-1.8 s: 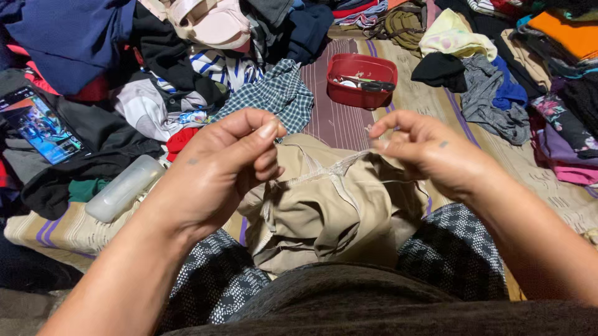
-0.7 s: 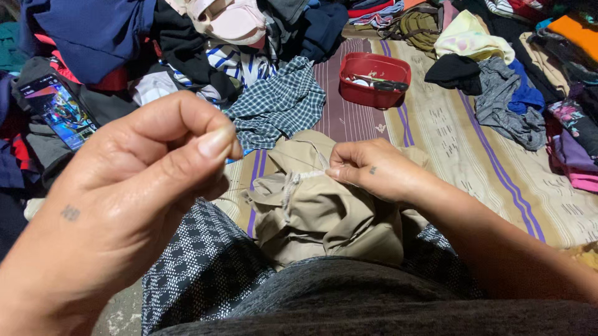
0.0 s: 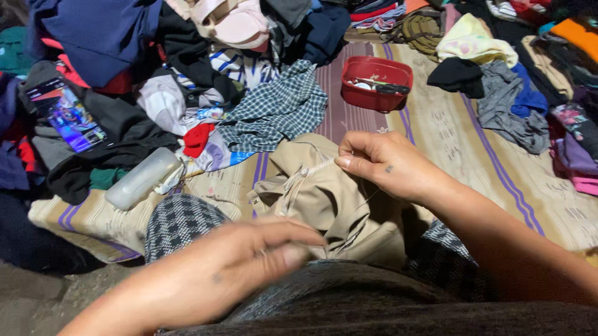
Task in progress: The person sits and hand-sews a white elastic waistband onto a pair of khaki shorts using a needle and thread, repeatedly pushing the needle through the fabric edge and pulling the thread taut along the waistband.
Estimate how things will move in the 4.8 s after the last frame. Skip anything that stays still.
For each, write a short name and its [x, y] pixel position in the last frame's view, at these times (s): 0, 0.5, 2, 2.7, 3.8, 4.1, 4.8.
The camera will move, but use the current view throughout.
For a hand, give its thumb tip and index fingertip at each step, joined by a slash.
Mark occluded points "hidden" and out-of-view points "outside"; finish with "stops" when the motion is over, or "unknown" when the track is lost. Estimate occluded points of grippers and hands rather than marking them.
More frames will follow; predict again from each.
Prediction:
khaki shorts: [327, 200] [332, 209] [343, 200] [337, 197] [358, 189] [358, 198] [360, 191]
needle with white thread: [325, 250] [331, 172] [493, 148] [368, 145] hidden hidden hidden
left hand: [301, 242]/[306, 241] [322, 178]/[315, 190] [272, 145]/[285, 150] [289, 153]/[292, 168] [340, 242]/[345, 231] [324, 191]/[320, 180] [340, 198]/[343, 187]
right hand: [340, 161]/[346, 161] [342, 171]/[353, 171] [558, 92]/[546, 80] [376, 156]/[372, 164] [418, 193]/[419, 193] [408, 194]/[408, 181] [389, 185]/[389, 186]

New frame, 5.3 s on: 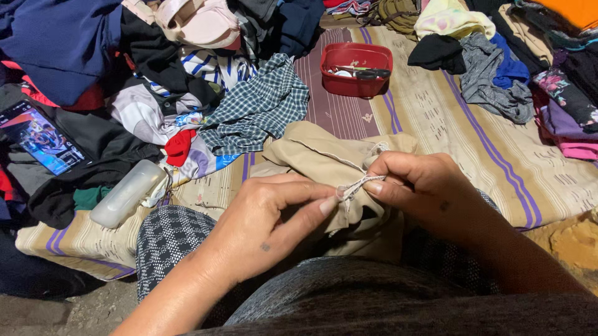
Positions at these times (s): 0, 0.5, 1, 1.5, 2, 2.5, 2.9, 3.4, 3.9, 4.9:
khaki shorts: [341, 191] [340, 198] [334, 195] [336, 191] [341, 196] [343, 198] [334, 196] [339, 196] [340, 196] [328, 207]
needle with white thread: hidden hidden hidden hidden hidden hidden hidden hidden [371, 159] [377, 111]
left hand: [326, 204]/[327, 202] [337, 209]/[326, 202] [328, 206]/[328, 212] [329, 200]/[323, 209] [336, 203]/[330, 210] [339, 208]/[329, 212] [331, 222]/[333, 219] [342, 223]/[328, 185] [323, 181]/[333, 182] [423, 216]/[422, 174]
right hand: [369, 187]/[375, 190] [369, 192]/[372, 190] [360, 216]/[356, 198] [364, 234]/[362, 223] [351, 194]/[362, 218] [363, 197]/[359, 209] [365, 192]/[361, 179] [359, 187]/[366, 203] [379, 171]/[368, 169] [532, 78]/[532, 75]

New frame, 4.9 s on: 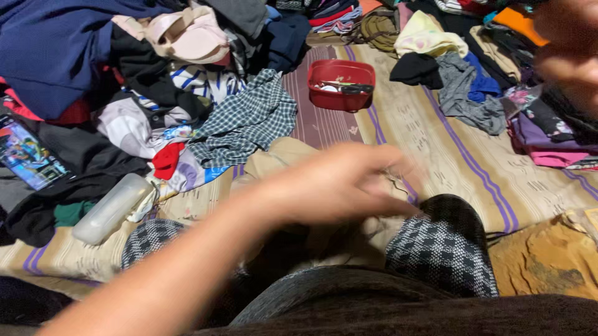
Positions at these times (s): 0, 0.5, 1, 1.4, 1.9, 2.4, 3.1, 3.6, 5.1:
khaki shorts: [322, 210] [322, 210] [310, 202] stops
needle with white thread: [370, 111] [373, 87] [328, 158] [304, 178] [304, 180] [307, 182] [302, 182] [306, 183] [308, 178]
left hand: [414, 214]/[414, 173] [269, 88]/[283, 83] [268, 196]/[275, 190] [285, 198]/[296, 190] [290, 200]/[298, 187] [297, 194]/[303, 187] [292, 192]/[302, 186] [291, 189]/[304, 186] [294, 183]/[302, 187]
right hand: [519, 80]/[519, 77] [519, 78]/[516, 75] [350, 162]/[346, 164] [316, 181]/[315, 174] [317, 182]/[318, 175] [314, 184]/[317, 178] [314, 187]/[318, 184] [318, 186]/[321, 182] [317, 183]/[322, 178]

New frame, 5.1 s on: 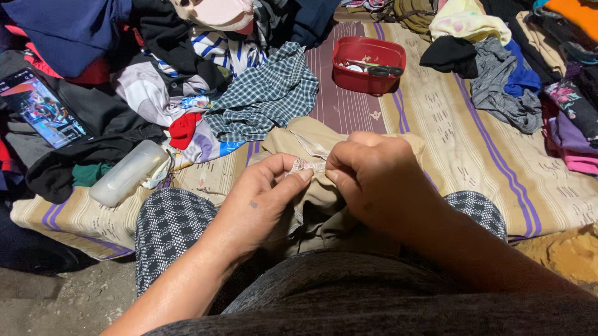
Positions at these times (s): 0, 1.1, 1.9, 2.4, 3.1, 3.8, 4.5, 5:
needle with white thread: [322, 168] [325, 170] [323, 172] [324, 171] [325, 171] [318, 171] [318, 181] [317, 176]
left hand: [307, 172]/[314, 177] [309, 176]/[323, 177] [315, 176]/[321, 178] [315, 175]/[322, 178] [313, 174]/[321, 178] [315, 181]/[312, 178] [309, 190]/[306, 187] [313, 180]/[306, 177]
right hand: [331, 174]/[337, 168] [336, 170]/[333, 177] [336, 172]/[331, 174] [335, 173]/[335, 176] [332, 172]/[332, 176] [337, 175]/[330, 171] [325, 183]/[331, 181] [323, 183]/[327, 180]

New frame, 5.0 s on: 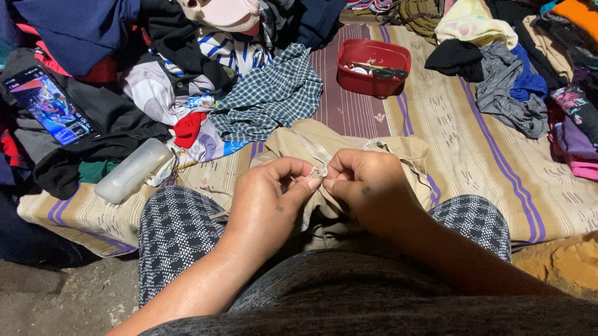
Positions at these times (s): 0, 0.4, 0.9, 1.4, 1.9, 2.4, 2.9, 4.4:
khaki shorts: [329, 189] [333, 189] [333, 190] [338, 192] [336, 186] [341, 190] [343, 193] [335, 194]
needle with white thread: [322, 177] [327, 175] [327, 172] [331, 176] [318, 179] [326, 184] [318, 163] [324, 155]
left hand: [319, 182]/[312, 178] [320, 177]/[315, 170] [320, 178]/[315, 169] [322, 186]/[319, 174] [311, 180]/[312, 168] [320, 186]/[322, 176] [304, 167]/[308, 156] [313, 167]/[316, 156]
right hand: [328, 184]/[332, 181] [334, 183]/[339, 172] [335, 177]/[343, 167] [341, 184]/[344, 175] [340, 197]/[345, 193] [357, 157]/[348, 167] [410, 126]/[397, 121] [328, 149]/[329, 152]

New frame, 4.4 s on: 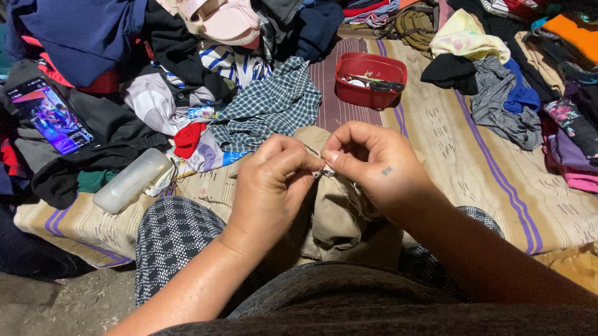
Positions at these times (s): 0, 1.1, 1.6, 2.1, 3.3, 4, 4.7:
needle with white thread: [323, 162] [348, 158] [394, 163] [389, 145] [293, 185] [294, 191] [360, 172]
left hand: [312, 175]/[316, 163] [327, 198]/[329, 190] [316, 210]/[317, 199] [330, 207]/[330, 214] [276, 161]/[284, 169] [279, 163]/[289, 174] [284, 166]/[294, 178]
right hand: [328, 157]/[328, 160] [351, 134]/[351, 138] [406, 99]/[409, 105] [396, 80]/[401, 84] [338, 199]/[339, 208] [346, 217]/[343, 228] [374, 155]/[384, 171]

